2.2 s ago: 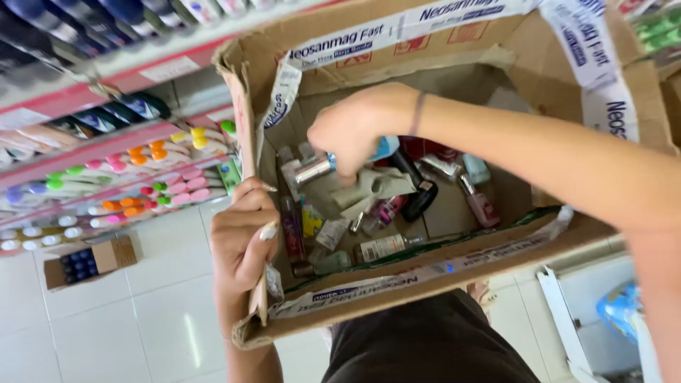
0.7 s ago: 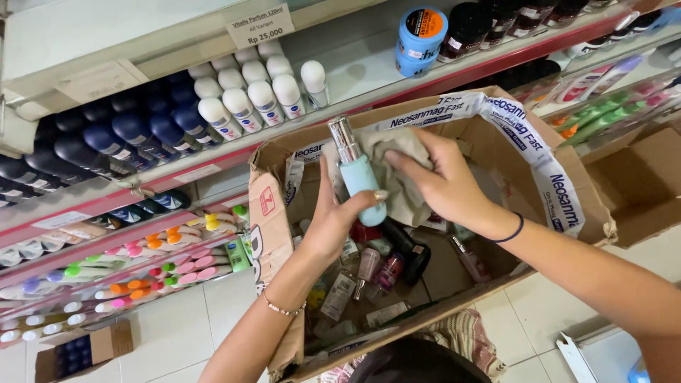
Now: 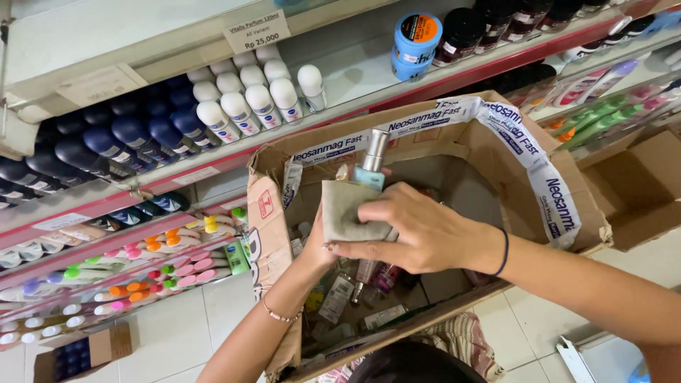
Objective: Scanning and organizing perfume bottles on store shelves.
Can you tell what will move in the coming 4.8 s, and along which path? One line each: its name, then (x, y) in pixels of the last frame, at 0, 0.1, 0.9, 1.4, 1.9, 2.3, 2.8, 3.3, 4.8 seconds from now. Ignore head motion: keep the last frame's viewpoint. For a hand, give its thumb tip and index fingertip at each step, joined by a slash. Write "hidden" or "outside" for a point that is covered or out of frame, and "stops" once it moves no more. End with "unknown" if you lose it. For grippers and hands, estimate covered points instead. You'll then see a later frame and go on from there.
light blue perfume bottle with silver cap: (368, 178) (374, 178) (364, 194) (363, 203) (371, 202) (369, 207) (356, 188) (357, 194) (355, 266)
gray cloth: (353, 213) (361, 205) (372, 211) (375, 184) (401, 164) (399, 169) (375, 190) (372, 226) (356, 327)
left hand: (379, 220)/(385, 203) (356, 207)/(356, 190) (336, 202)/(355, 195) (343, 191)/(360, 174) (353, 195)/(375, 184) (352, 195)/(380, 192) (343, 200)/(355, 175) (339, 195)/(352, 178) (339, 266)/(350, 242)
right hand: (367, 250)/(339, 249) (368, 240)/(363, 205) (371, 219)/(353, 223) (377, 197)/(368, 176) (401, 160)/(397, 138) (389, 188)/(381, 166) (372, 210)/(366, 186) (378, 259)/(356, 243) (363, 341)/(334, 347)

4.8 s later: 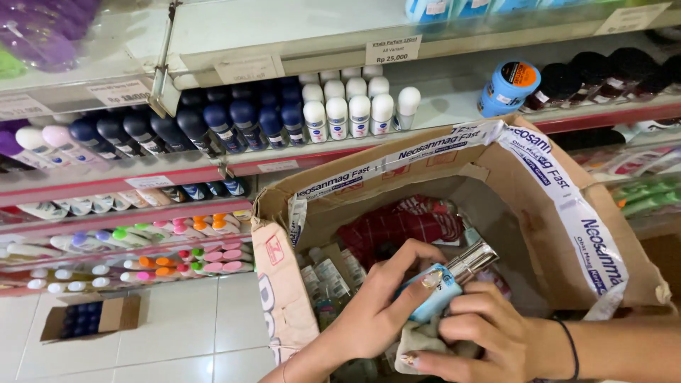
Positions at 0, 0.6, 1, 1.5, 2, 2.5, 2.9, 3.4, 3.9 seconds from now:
light blue perfume bottle with silver cap: (442, 285) (394, 268) (397, 256) (405, 246) (382, 277) (344, 292) (382, 283) (390, 266) (394, 270)
gray cloth: (428, 346) (403, 315) (415, 305) (421, 297) (414, 262) (371, 265) (414, 259) (432, 237) (432, 252)
left hand: (427, 282)/(439, 262) (375, 275)/(396, 261) (380, 258)/(398, 244) (388, 244)/(407, 231) (377, 282)/(383, 255) (347, 300)/(347, 259) (381, 319)/(383, 245) (395, 305)/(386, 224) (383, 273)/(388, 218)
right hand: (432, 361)/(410, 360) (414, 347)/(394, 339) (429, 329)/(401, 329) (415, 324)/(402, 317) (417, 283)/(407, 267) (372, 292)/(353, 281) (411, 286)/(397, 270) (428, 244)/(426, 226) (423, 266)/(422, 237)

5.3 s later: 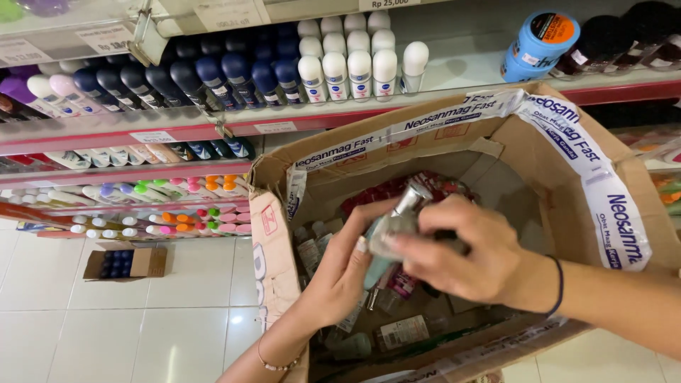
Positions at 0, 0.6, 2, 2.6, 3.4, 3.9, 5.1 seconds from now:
light blue perfume bottle with silver cap: (387, 236) (371, 225) (368, 221) (397, 244) (386, 266) (412, 271) (390, 231)
gray cloth: (406, 234) (402, 251) (365, 261) (421, 283) (446, 273) (439, 282) (451, 173)
left hand: (371, 237)/(394, 204) (369, 234)/(385, 205) (360, 231)/(381, 208) (389, 257)/(412, 238) (417, 277)/(389, 250) (437, 284)/(424, 255) (409, 250)/(372, 216)
right hand: (397, 264)/(389, 250) (408, 278)/(397, 259) (376, 295)/(397, 285) (394, 358)/(435, 338) (433, 218)/(405, 217) (418, 214)/(409, 221) (471, 181)/(457, 150)

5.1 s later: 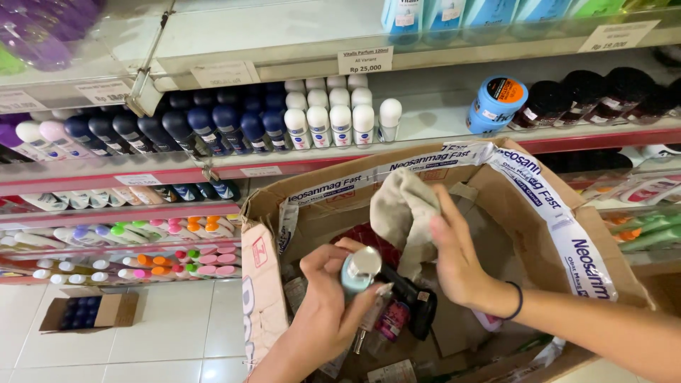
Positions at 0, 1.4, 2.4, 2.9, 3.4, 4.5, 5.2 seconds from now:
light blue perfume bottle with silver cap: (361, 270) (363, 271) (350, 234) (360, 256) (387, 246) (369, 281) (389, 274)
gray cloth: (406, 216) (404, 241) (453, 324) (453, 324) hidden hidden hidden
red and white striped cloth: (367, 242) (367, 242) (420, 246) (351, 297) (344, 319) (380, 357) (452, 291)
left hand: (378, 288)/(344, 257) (373, 285)/(355, 257) (346, 238)/(350, 225) (385, 301)/(364, 239) (362, 350)/(364, 312) (360, 303)/(361, 278) (352, 332)/(350, 291)
right hand: (430, 223)/(419, 197) (404, 210)/(398, 222) (426, 213)/(414, 205) (379, 278)/(406, 190) (356, 293)/(345, 241) (371, 341)/(354, 277) (440, 313)/(424, 281)

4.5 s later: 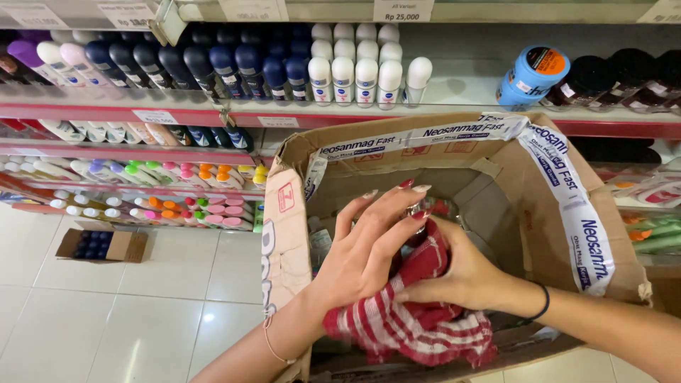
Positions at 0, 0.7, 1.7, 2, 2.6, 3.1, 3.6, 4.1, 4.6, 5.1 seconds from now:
light blue perfume bottle with silver cap: (413, 229) (427, 226) (384, 235) (398, 216) (405, 231) (397, 227) (390, 222) (382, 218) (386, 223) (388, 220)
red and white striped cloth: (415, 303) (482, 252) (424, 282) (412, 269) (445, 254) (416, 278) (425, 264) (411, 277) (401, 271) (399, 278)
left hand: (400, 249)/(412, 223) (392, 275)/(406, 232) (401, 293)/(367, 258) (408, 255)/(408, 233) (409, 275)/(414, 248) (406, 257)/(423, 237) (408, 260)/(394, 198) (363, 230)/(388, 192) (388, 241)/(378, 190) (389, 238)/(373, 186)
right hand: (407, 287)/(394, 224) (466, 272)/(453, 240) (419, 258)/(411, 209) (404, 230)/(394, 192) (429, 256)/(434, 197) (416, 236)/(409, 226) (408, 237)/(403, 217) (397, 225)/(393, 222) (406, 255)/(394, 204) (413, 244)/(396, 186)

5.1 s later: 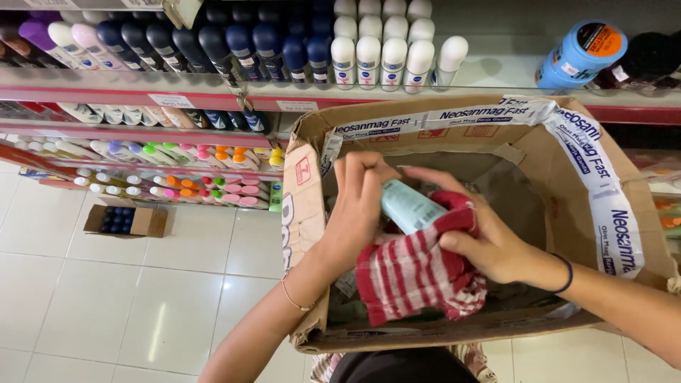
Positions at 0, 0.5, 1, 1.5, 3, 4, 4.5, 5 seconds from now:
light blue perfume bottle with silver cap: (409, 206) (421, 212) (440, 193) hidden hidden (423, 238) (417, 254) (415, 235)
red and white striped cloth: (424, 266) (430, 280) (441, 252) (440, 235) (468, 264) (495, 238) (473, 217) (504, 199)
left hand: (408, 224)/(393, 171) (423, 232)/(438, 212) (415, 216)/(433, 168) (431, 256)/(439, 203) (427, 250)/(431, 203) (423, 257)/(413, 216) (411, 279)/(410, 236) (400, 252)/(395, 226)
right hand: (436, 231)/(417, 171) (416, 235)/(414, 214) (424, 203)/(422, 160) (462, 182)/(456, 191) (489, 197)/(491, 171) (526, 146)/(523, 151) (510, 141)/(511, 148) (480, 157)/(488, 145)

